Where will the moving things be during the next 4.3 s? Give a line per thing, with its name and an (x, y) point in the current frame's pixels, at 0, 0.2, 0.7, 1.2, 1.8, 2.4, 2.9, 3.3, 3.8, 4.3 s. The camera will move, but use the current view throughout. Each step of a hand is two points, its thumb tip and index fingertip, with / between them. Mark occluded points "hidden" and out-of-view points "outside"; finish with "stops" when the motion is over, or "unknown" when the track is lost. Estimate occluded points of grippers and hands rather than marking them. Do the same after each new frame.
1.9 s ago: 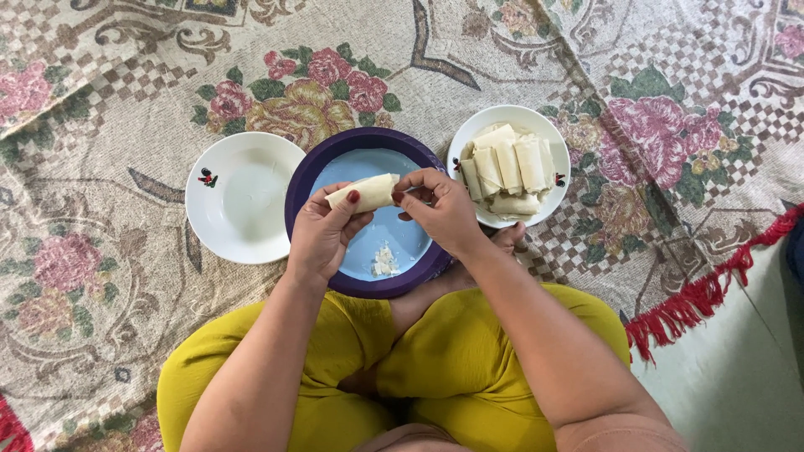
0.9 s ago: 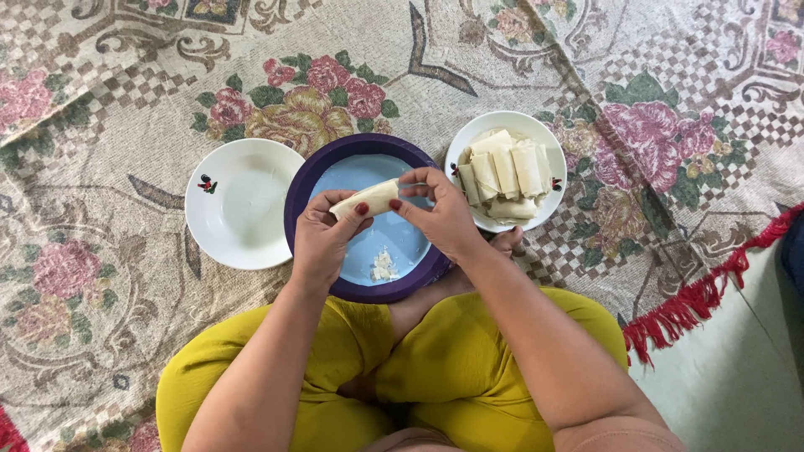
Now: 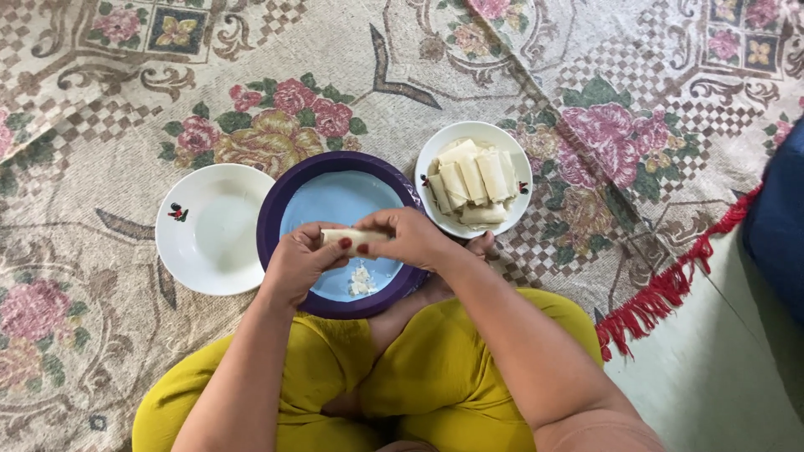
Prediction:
pale spring roll: (353, 239) (354, 242) (363, 227) (538, 150) (511, 165) (513, 165) stops
left hand: (350, 239)/(347, 234) (353, 236)/(351, 232) (347, 231)/(344, 220) (333, 223)/(338, 224) (335, 223)/(341, 223) (335, 224)/(341, 225) (335, 223)/(340, 224) (327, 216)/(334, 242) (374, 305)/(374, 246) (264, 259)/(334, 231)
right hand: (359, 249)/(359, 228) (360, 242)/(359, 228) (379, 252)/(369, 226) (549, 171)/(553, 151) (520, 183)/(520, 173) (524, 173)/(517, 163) (530, 172)/(516, 158) (460, 171)/(453, 156) (367, 220)/(320, 227) (341, 242)/(333, 208)

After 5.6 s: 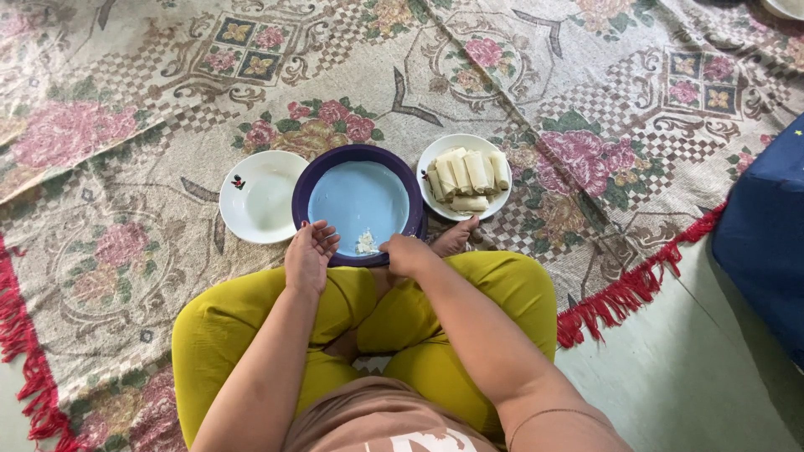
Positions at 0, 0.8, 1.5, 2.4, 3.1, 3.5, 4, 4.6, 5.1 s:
pale spring roll: (499, 169) (499, 169) (499, 169) (507, 172) (509, 169) (514, 140) (364, 226) (373, 246) (376, 247)
left hand: (303, 221)/(322, 224) (292, 227)/(283, 231) (319, 223)/(279, 223) (317, 197)/(306, 188) (324, 191)/(319, 186) (333, 189)/(336, 188) (352, 219)/(357, 218) (361, 243)/(367, 239) (362, 244)/(366, 242)
right hand: (397, 263)/(381, 253) (402, 270)/(378, 266) (406, 215)/(398, 211) (510, 188)/(518, 179) (510, 192)/(514, 183) (506, 162)/(516, 160) (380, 225)/(373, 217) (392, 244)/(382, 239) (393, 245)/(383, 241)

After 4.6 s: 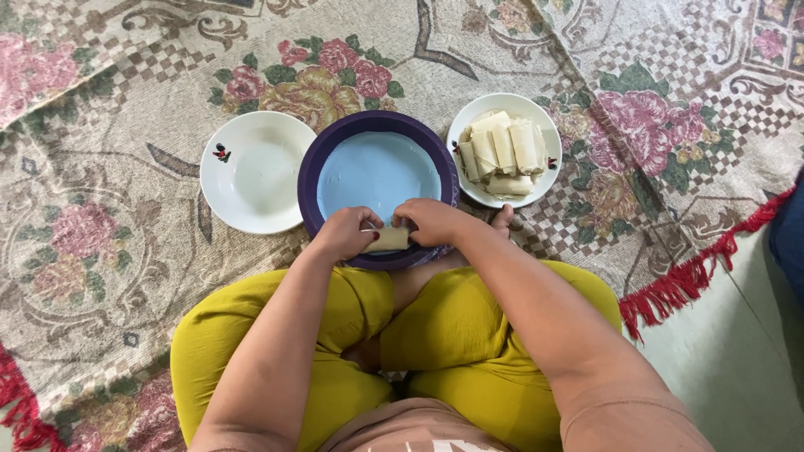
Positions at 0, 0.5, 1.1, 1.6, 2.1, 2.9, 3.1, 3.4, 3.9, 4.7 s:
pale spring roll: (524, 146) (524, 146) (524, 146) (521, 144) (519, 144) (475, 144) (391, 170) (386, 172) (378, 186) (388, 221)
left hand: (374, 236)/(380, 229) (374, 236)/(379, 233) (376, 232)/(379, 238) (377, 222)/(378, 230) (377, 208)/(381, 208) (380, 190)/(386, 196) (377, 186)/(388, 188) (379, 189)/(382, 193) (383, 193)/(383, 195) (373, 211)/(374, 211)
right hand: (410, 236)/(398, 229) (412, 238)/(399, 232) (563, 160)/(567, 162) (520, 148)/(533, 146) (512, 158)/(528, 150) (468, 151)/(486, 136) (401, 194)/(408, 175) (394, 197)/(402, 184) (390, 201)/(395, 194) (392, 213)/(396, 208)

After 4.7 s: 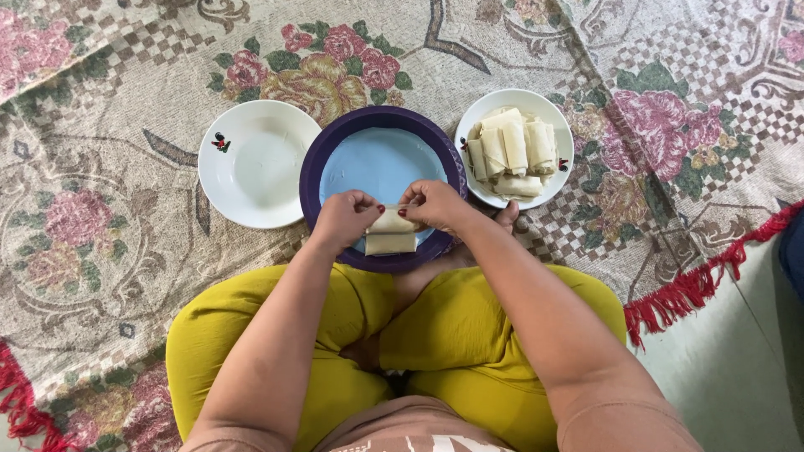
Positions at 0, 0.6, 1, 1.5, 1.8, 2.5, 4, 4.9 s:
pale spring roll: (514, 147) (514, 147) (514, 147) (514, 143) (514, 140) (517, 137) (391, 204) (391, 209)
left hand: (377, 210)/(378, 209) (375, 215)/(374, 216) (373, 214)/(376, 215) (378, 208)/(375, 205) (381, 205)/(377, 201) (381, 201)/(381, 198) (382, 194)/(383, 194) (374, 206)/(377, 196)
right hand: (397, 213)/(400, 206) (399, 212)/(401, 211) (399, 212)/(399, 211) (488, 143)/(487, 135) (509, 158)/(524, 139) (515, 159)/(525, 133) (403, 199)/(400, 182) (405, 197)/(401, 197)

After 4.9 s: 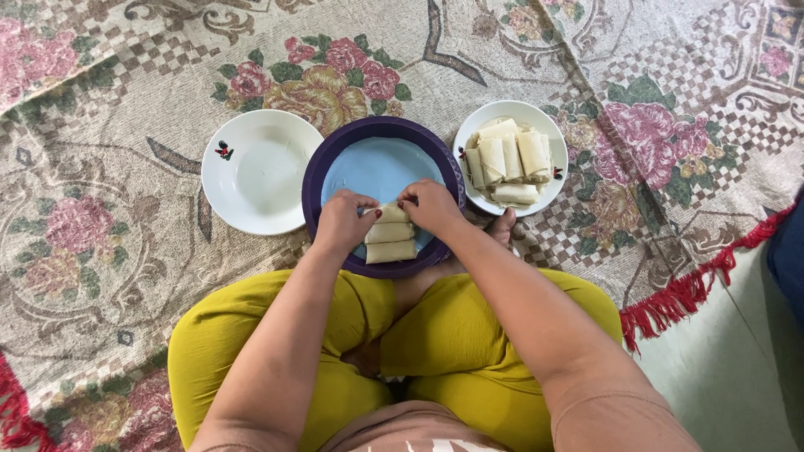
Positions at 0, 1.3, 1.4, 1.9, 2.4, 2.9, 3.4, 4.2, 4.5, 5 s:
pale spring roll: (492, 159) (490, 151) (489, 150) (489, 149) (463, 153) (381, 188) (380, 186) (387, 189) stops
left hand: (373, 211)/(376, 201) (375, 202)/(375, 195) (375, 200)/(376, 193) (376, 198)/(376, 192) (384, 192)/(383, 178) (373, 197)/(379, 175) (365, 198)/(364, 174) (374, 194)/(378, 186) (377, 199)/(379, 184) (389, 197)/(384, 183)
right hand: (403, 202)/(400, 202) (483, 169)/(499, 152) (481, 169)/(499, 151) (480, 171)/(497, 154) (482, 171)/(488, 145) (399, 191)/(389, 173) (384, 201)/(381, 173) (406, 198)/(390, 178) (405, 201)/(392, 184) (399, 192)/(395, 184)

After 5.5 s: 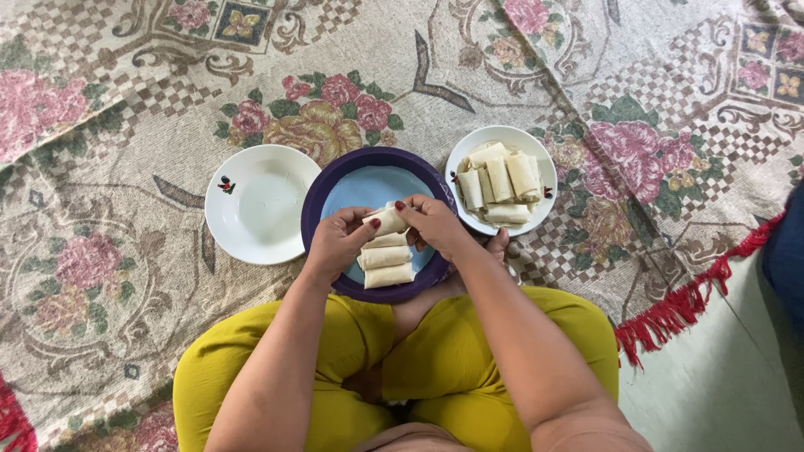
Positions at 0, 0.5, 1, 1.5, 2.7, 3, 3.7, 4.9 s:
pale spring roll: (523, 177) (523, 177) (523, 177) (523, 177) (519, 175) (514, 171) (394, 172) (379, 191)
left hand: (377, 221)/(372, 215) (370, 217)/(371, 212) (369, 212)/(366, 208) (361, 209)/(362, 209) (362, 206)/(358, 201) (366, 206)/(362, 200) (376, 199)/(382, 180) (369, 191)/(365, 188)
right hand: (397, 204)/(397, 214) (394, 211)/(402, 204) (403, 214)/(402, 209) (397, 214)/(402, 211) (522, 182)/(530, 177) (507, 187)/(525, 177) (399, 193)/(403, 168) (388, 194)/(394, 182)

